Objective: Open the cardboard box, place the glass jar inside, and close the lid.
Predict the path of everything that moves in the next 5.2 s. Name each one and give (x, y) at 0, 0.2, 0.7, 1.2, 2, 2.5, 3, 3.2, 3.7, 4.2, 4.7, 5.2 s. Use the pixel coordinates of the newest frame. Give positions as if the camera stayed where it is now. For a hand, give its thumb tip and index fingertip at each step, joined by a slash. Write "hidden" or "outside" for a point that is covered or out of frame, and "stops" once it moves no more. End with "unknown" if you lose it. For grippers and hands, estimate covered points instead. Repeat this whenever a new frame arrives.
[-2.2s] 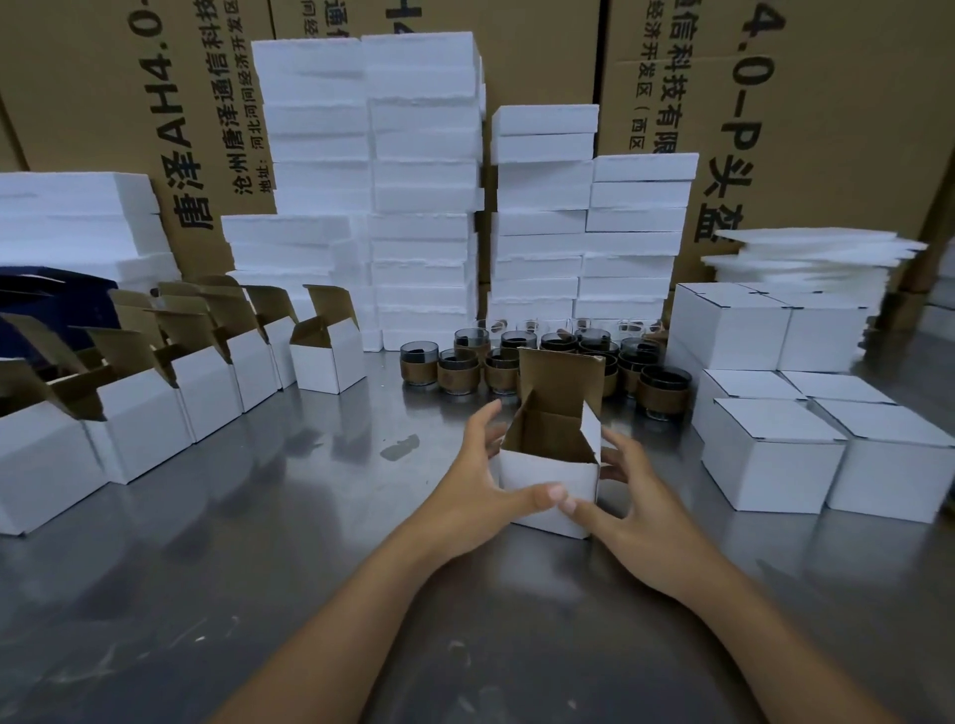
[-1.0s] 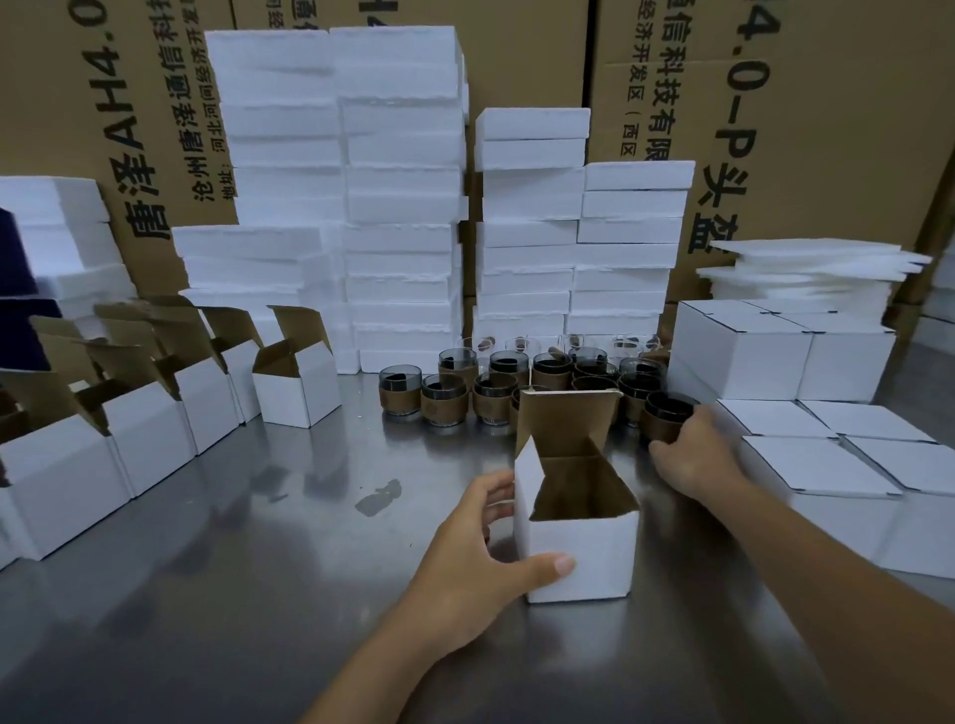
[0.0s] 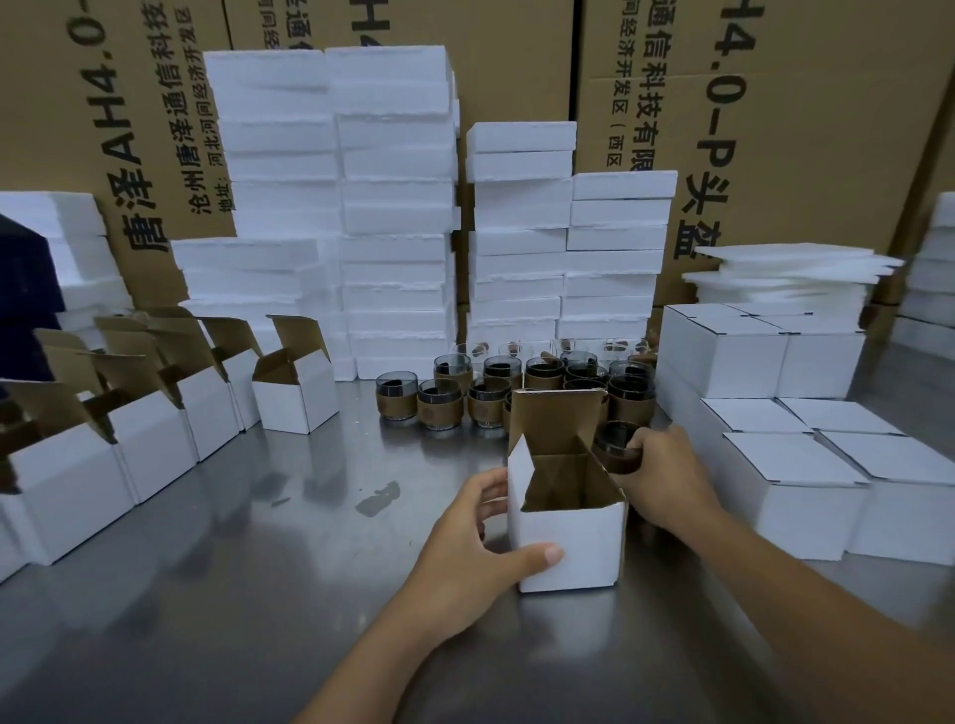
glass jar with brown sleeve: (618, 449) (620, 438) (666, 453) (619, 541) (597, 541) (606, 515) (609, 527) (612, 537) (605, 532) (593, 544) (601, 544) (599, 552)
left hand: (563, 543)/(518, 461) (553, 540)/(511, 463) (540, 529)/(504, 464) (517, 521)/(504, 533) (540, 527)/(571, 529) (527, 512)/(567, 489) (526, 512)/(565, 506) (532, 521)/(557, 522) (542, 521)/(568, 500) (566, 543)/(553, 497) (547, 525)/(566, 489) (577, 551)/(560, 498)
right hand: (599, 470)/(622, 456) (590, 459)/(623, 446) (595, 472)/(676, 398) (552, 563)/(627, 484) (541, 560)/(603, 500) (610, 519)/(595, 481) (569, 531)/(610, 480) (541, 552)/(615, 479) (548, 556)/(612, 466) (534, 574)/(607, 491) (548, 559)/(598, 475) (609, 517)/(583, 499)

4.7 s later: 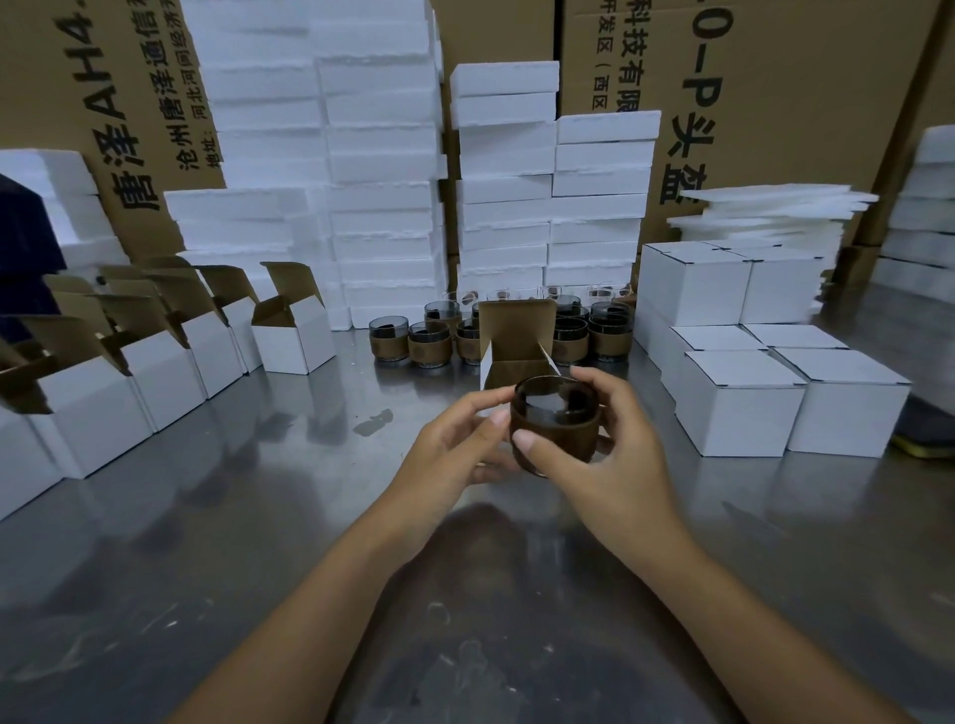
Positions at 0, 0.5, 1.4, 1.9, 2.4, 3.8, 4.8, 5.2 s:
white cardboard box: (513, 370) (513, 370) (513, 370) (513, 370) (505, 417) (557, 457) (557, 463) (555, 467)
glass jar with brown sleeve: (555, 422) (556, 434) (554, 411) (551, 403) (554, 389) (550, 421) (558, 429) hidden
left hand: (510, 411)/(530, 387) (536, 432)/(528, 400) (526, 455)/(523, 394) (508, 438)/(508, 381) (505, 421)/(513, 408) (554, 442)/(532, 439) (524, 417)/(524, 366) (498, 381)/(531, 393)
right hand: (513, 440)/(557, 372) (561, 399)/(550, 404) (514, 455)/(557, 377) (513, 445)/(555, 360) (515, 430)/(571, 345) (548, 413)/(553, 448) (580, 410)/(580, 361) (567, 386)/(552, 396)

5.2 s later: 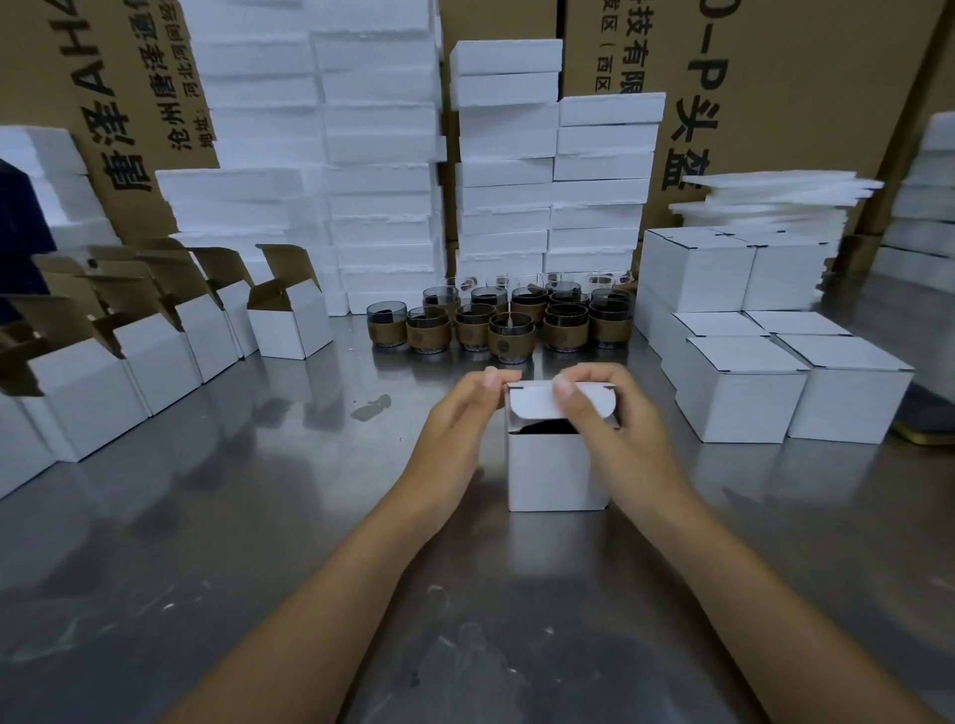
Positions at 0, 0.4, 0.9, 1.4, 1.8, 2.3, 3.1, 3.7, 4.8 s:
white cardboard box: (560, 448) (555, 447) (546, 443) (549, 444) (552, 433) (678, 281) (807, 301) stops
left hand: (499, 364)/(532, 377) (524, 404)/(527, 379) (510, 420)/(526, 385) (522, 409)/(525, 386) (505, 396)/(507, 375) (504, 406)/(509, 396) (518, 419)/(527, 411) (518, 410)/(527, 405) (295, 329)/(276, 299)
right hand: (569, 369)/(554, 380) (543, 408)/(551, 387) (579, 391)/(566, 385) (511, 455)/(544, 400) (527, 442)/(609, 368) (703, 238)/(774, 200) (779, 275)/(868, 254) (587, 314)/(586, 309) (529, 401)/(529, 405)

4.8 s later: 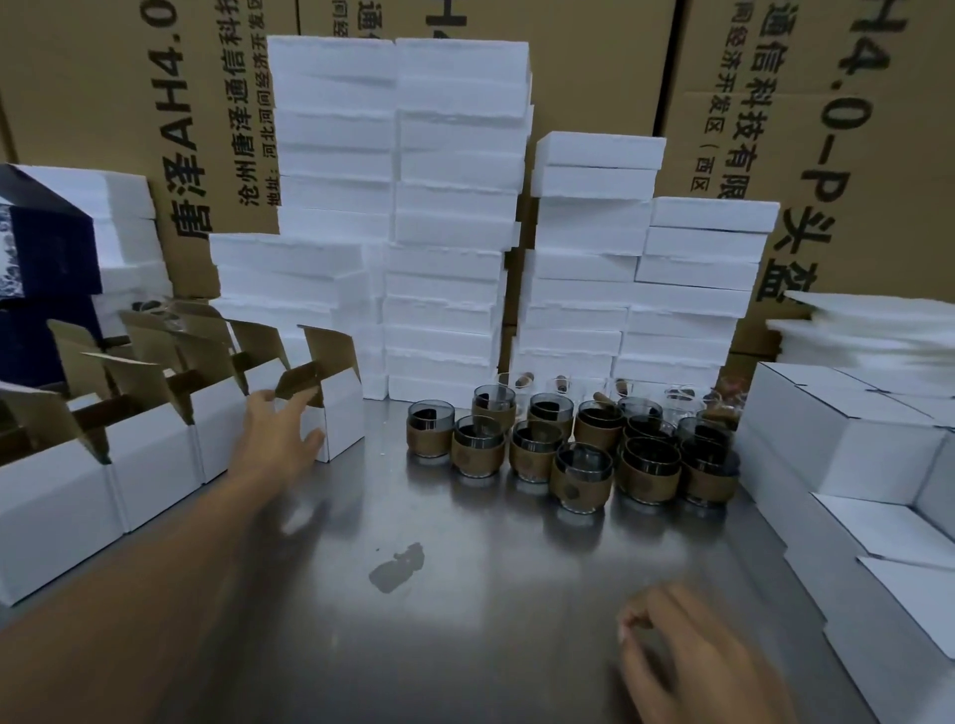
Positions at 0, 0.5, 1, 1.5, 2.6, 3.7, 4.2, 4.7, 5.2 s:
white cardboard box: (321, 413) (394, 442) (560, 596) (581, 611) (581, 631) (616, 672) stops
glass jar with brown sleeve: (580, 478) (580, 478) hidden hidden (736, 577) (648, 649) (677, 621) (653, 630) (646, 656)
left hand: (323, 428)/(309, 388) (397, 454)/(389, 454) (596, 596)/(570, 572) (594, 596)/(575, 574) (562, 588)/(559, 568) (642, 680)/(639, 647) (584, 621)/(631, 617) (582, 609)/(631, 619) (564, 593)/(631, 600)
right hand: (626, 627)/(625, 632) (616, 626)/(622, 634) (608, 644)/(600, 546) (641, 562)/(639, 488) (699, 564)/(771, 555) (639, 666)/(655, 605) (718, 617)/(673, 619) (694, 689)/(685, 599) outside/(708, 644)

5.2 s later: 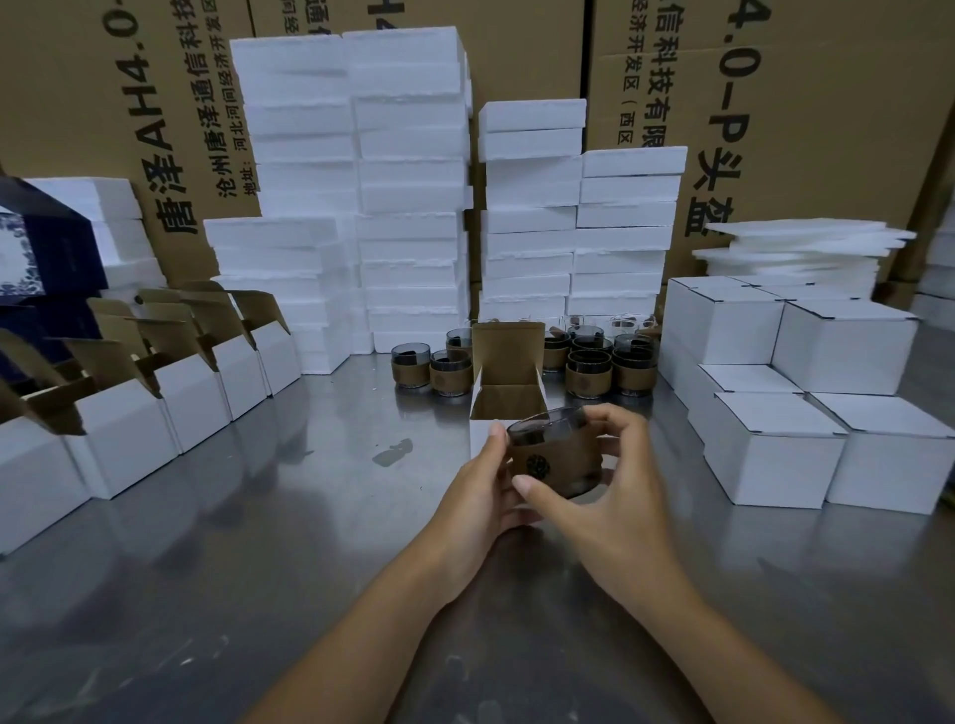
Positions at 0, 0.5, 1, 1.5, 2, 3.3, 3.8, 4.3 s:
white cardboard box: (504, 409) (504, 409) (504, 409) (504, 409) (504, 409) (566, 504) (564, 506) (565, 497)
glass jar with brown sleeve: (555, 452) (548, 445) (549, 448) (567, 451) (564, 433) (574, 407) (578, 422) (562, 442)
left hand: (498, 419)/(548, 427) (513, 429)/(534, 400) (506, 421)/(542, 407) (515, 429)/(556, 435) (526, 433)/(547, 419) (555, 464)/(544, 471) (556, 468)/(539, 474) (562, 472)/(541, 474)
right hand: (511, 486)/(574, 415) (509, 493)/(562, 401) (513, 488)/(562, 411) (580, 411)/(545, 422) (561, 444)/(584, 404) (556, 441)/(591, 397) (554, 458)/(584, 451) (563, 451)/(561, 462)

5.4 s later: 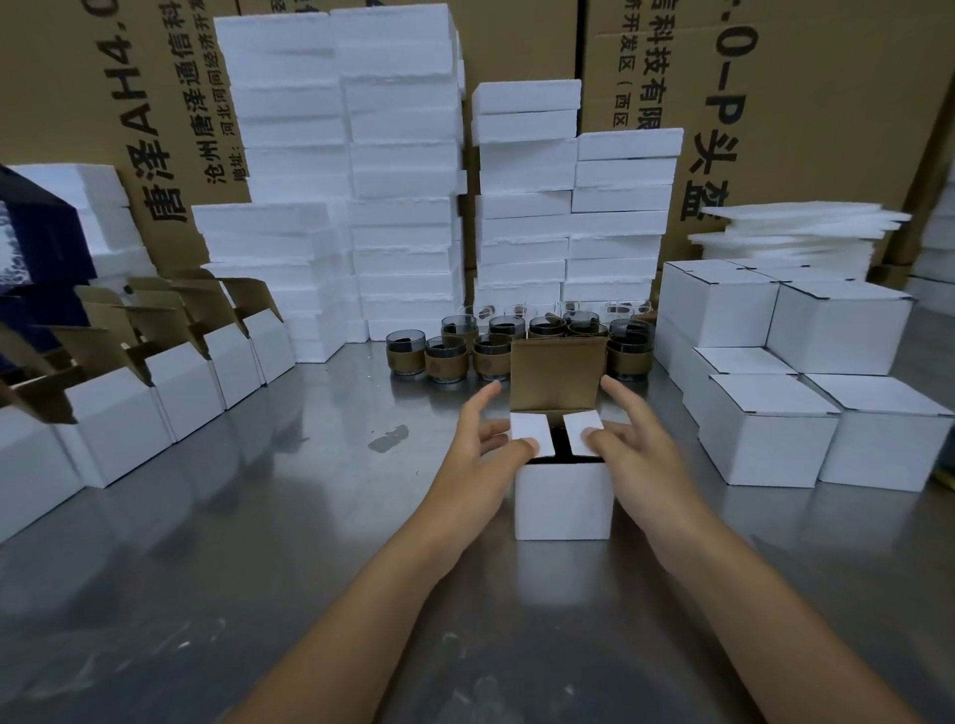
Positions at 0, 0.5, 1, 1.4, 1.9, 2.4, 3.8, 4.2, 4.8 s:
white cardboard box: (563, 478) (565, 479) (564, 477) (558, 473) (558, 469) (561, 451) (754, 324) (767, 317) (767, 317)
left hand: (532, 430)/(507, 374) (518, 420)/(537, 405) (522, 407)/(539, 410) (511, 431)/(529, 397) (523, 437)/(510, 388) (515, 427)/(506, 396) (527, 430)/(528, 407) (519, 430)/(519, 407) (452, 441)/(462, 430)
right hand: (583, 426)/(591, 370) (612, 385)/(576, 402) (557, 424)/(562, 408) (593, 411)/(566, 428) (562, 427)/(564, 422) (549, 469)/(585, 411) (726, 322)/(792, 298) (622, 326)/(625, 306) (580, 491)/(584, 503)

